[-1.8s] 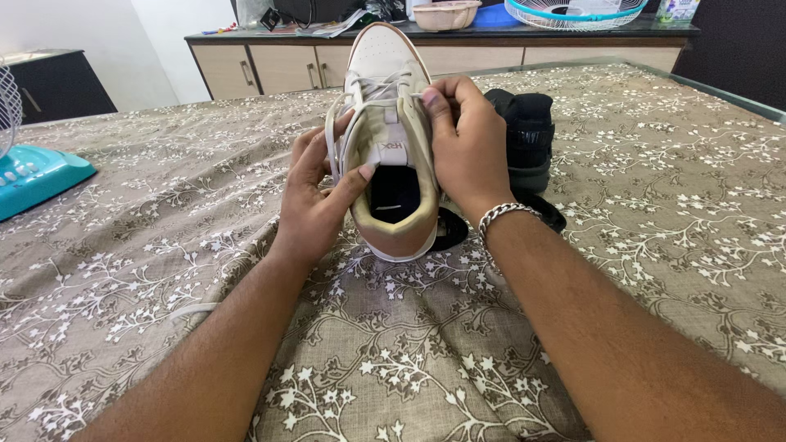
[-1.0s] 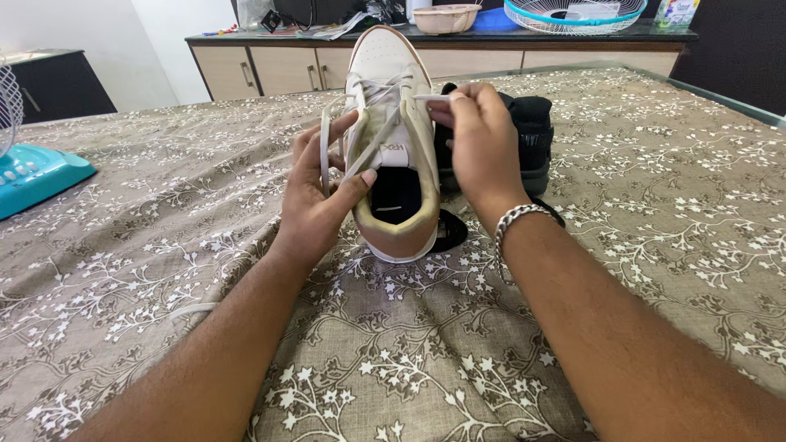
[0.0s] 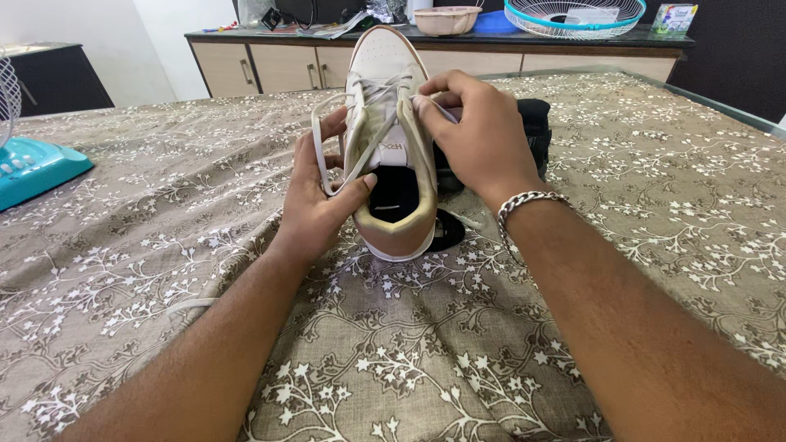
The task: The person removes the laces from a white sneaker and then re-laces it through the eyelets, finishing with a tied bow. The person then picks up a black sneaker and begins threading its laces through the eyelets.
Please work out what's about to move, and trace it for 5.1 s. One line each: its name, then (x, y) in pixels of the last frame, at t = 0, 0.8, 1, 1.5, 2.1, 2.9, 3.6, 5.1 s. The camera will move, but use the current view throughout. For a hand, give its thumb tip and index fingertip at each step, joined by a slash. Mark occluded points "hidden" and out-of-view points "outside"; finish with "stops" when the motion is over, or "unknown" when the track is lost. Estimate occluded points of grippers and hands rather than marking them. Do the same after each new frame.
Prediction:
left hand: (370, 186)/(341, 113) (368, 186)/(340, 114) (365, 185)/(340, 116) (365, 187)/(349, 120) (362, 186)/(351, 120) (342, 162)/(341, 165) (328, 157)/(329, 170) (324, 87)/(363, 118)
right hand: (424, 105)/(426, 98) (434, 91)/(439, 95) (461, 80)/(449, 91) (455, 85)/(450, 95) (464, 94)/(453, 108) (447, 92)/(447, 112) (444, 96)/(448, 111) outside

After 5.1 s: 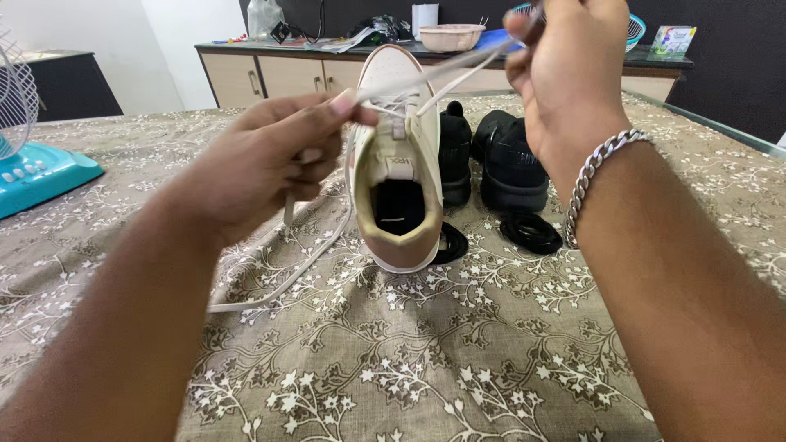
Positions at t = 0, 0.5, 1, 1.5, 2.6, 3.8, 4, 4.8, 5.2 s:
white shoelace: (395, 104) (390, 118) (414, 116) (392, 114) (367, 117) (365, 117) (365, 117) (377, 120) (382, 118)
left hand: (337, 102)/(372, 132) (288, 124)/(271, 154) (390, 105)/(389, 102) (387, 139)/(345, 108) (330, 119)/(309, 111) (342, 129)/(311, 107) (346, 130)/(309, 107) (294, 138)/(283, 130) (329, 128)/(330, 115)
right hand: outside (565, 59)/(553, 73) (415, 43)/(394, 82) (410, 86)/(403, 80) (370, 131)/(375, 127) (372, 135)/(376, 120) (371, 141)/(374, 125) (386, 126)/(421, 128) (434, 157)/(462, 156)

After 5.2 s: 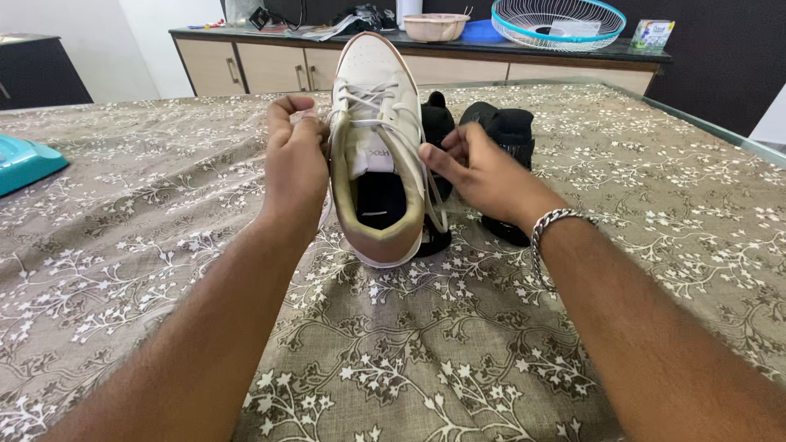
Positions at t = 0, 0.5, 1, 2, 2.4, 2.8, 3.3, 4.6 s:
white shoelace: (366, 109) (372, 109) (373, 107) (354, 97) (351, 108) stops
left hand: (311, 119)/(312, 106) (342, 111)/(349, 142) (335, 107)/(357, 130) (333, 124)/(350, 133) (306, 134)/(331, 149) (321, 147)/(337, 145) (289, 139)/(308, 137) (276, 137)/(302, 130)
right hand: (419, 150)/(447, 149) (431, 90)/(420, 114) outside (357, 115)/(358, 109) (335, 139)/(341, 116) (338, 138)/(363, 110) (335, 141)/(367, 115) (366, 113)/(365, 116)

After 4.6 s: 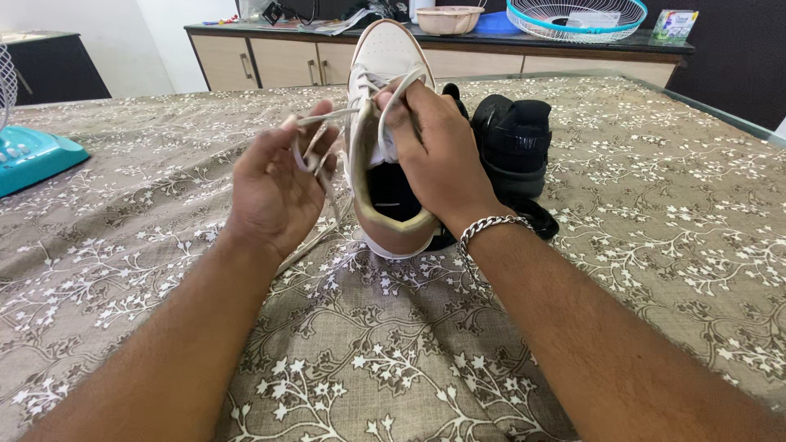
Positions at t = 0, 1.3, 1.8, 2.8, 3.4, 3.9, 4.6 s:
white shoelace: (367, 96) (368, 94) (370, 96) (381, 91) (383, 89) (380, 90) (400, 88)
left hand: (291, 125)/(317, 118) (272, 106)/(300, 112) (277, 107)/(296, 136) (340, 160)/(355, 175) (76, 150)/(118, 146) (323, 10)/outside (400, 97)/(406, 52)
right hand: (382, 101)/(380, 104) (386, 124)/(385, 110) (382, 123)/(383, 111) (403, 129)/(403, 106) (407, 125)/(404, 104) (408, 92)/(412, 66) (417, 80)/(428, 79)

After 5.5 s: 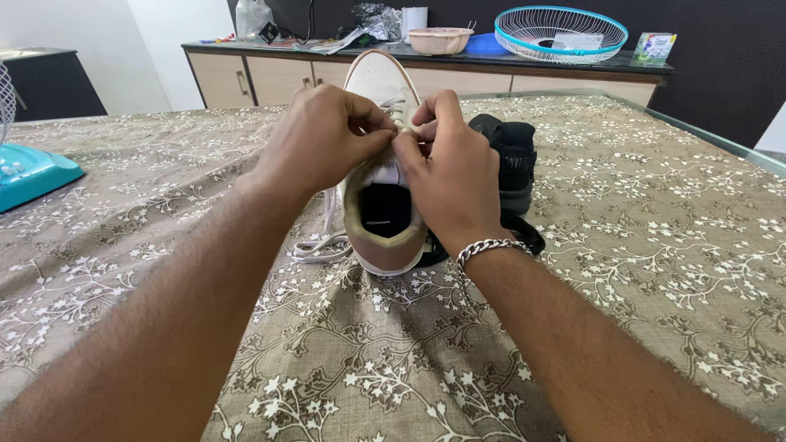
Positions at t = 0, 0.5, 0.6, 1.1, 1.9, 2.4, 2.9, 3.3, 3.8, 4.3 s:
left hand: (388, 135)/(387, 124) (386, 136)/(381, 122) (385, 135)/(374, 116) (386, 137)/(372, 107) (386, 141)/(363, 96) (393, 138)/(373, 104) (382, 133)/(357, 85) (389, 133)/(364, 98) (383, 139)/(362, 103) (375, 140)/(370, 103)
right hand: (403, 134)/(422, 123) (403, 133)/(427, 131) (402, 135)/(426, 130) (402, 133)/(421, 137) (411, 132)/(430, 133) (413, 132)/(431, 131) (411, 134)/(417, 123) (412, 135)/(416, 126) (403, 147)/(425, 126) (402, 156)/(424, 144)

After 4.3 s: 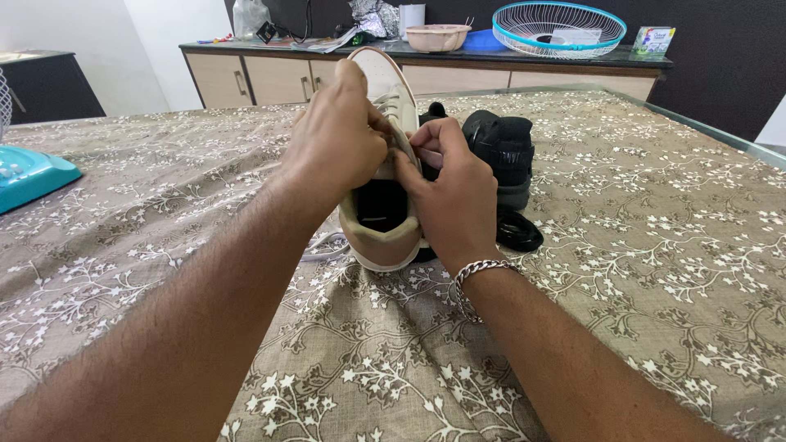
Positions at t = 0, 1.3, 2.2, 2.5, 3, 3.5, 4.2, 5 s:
white shoelace: (391, 113) (385, 113) (370, 121) (369, 117) stops
left hand: (370, 138)/(364, 101) (380, 130)/(359, 103) (349, 177)/(315, 129) (340, 177)/(313, 132) (337, 168)/(304, 128) (336, 173)/(302, 137) (349, 174)/(342, 154) (342, 171)/(322, 144)
right hand: (396, 153)/(418, 142) (407, 127)/(407, 121) (404, 133)/(408, 131) (455, 123)/(444, 130) (404, 133)/(404, 133) (448, 125)/(431, 127) (410, 129)/(415, 133) (415, 123)/(416, 128)

